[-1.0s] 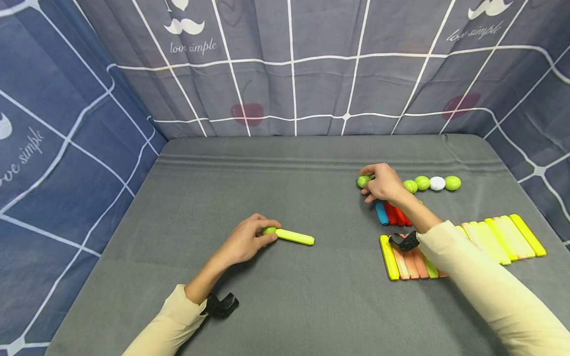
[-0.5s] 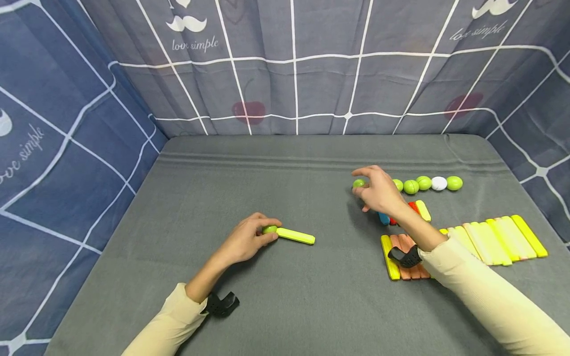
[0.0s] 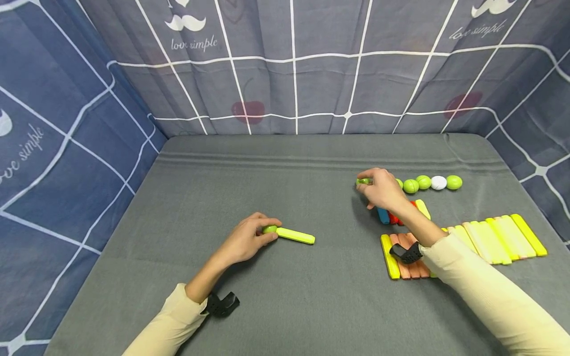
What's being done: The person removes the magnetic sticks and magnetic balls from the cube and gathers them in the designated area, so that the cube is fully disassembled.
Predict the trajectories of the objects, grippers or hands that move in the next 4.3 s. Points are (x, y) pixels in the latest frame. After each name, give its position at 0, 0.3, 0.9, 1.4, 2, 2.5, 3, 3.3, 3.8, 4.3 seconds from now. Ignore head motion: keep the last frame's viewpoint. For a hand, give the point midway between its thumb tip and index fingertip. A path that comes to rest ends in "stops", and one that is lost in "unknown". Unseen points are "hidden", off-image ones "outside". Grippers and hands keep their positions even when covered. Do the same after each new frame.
long yellow magnetic stick: (296, 235) (296, 235) (302, 239) (301, 240) (316, 247) (364, 245) (376, 252) (378, 252) stops
green magnetic ball: (270, 230) (270, 230) (277, 230) (277, 230) (276, 228) (277, 229) (277, 229) (278, 228) (288, 223) (341, 187)
left hand: (277, 233) (277, 232) (282, 232) (282, 231) (281, 229) (281, 230) (282, 230) (282, 231) (291, 220) (340, 187)
right hand: (357, 182) (357, 180) (306, 239) (302, 247) (313, 246) (355, 249) (367, 254) (371, 253) stops

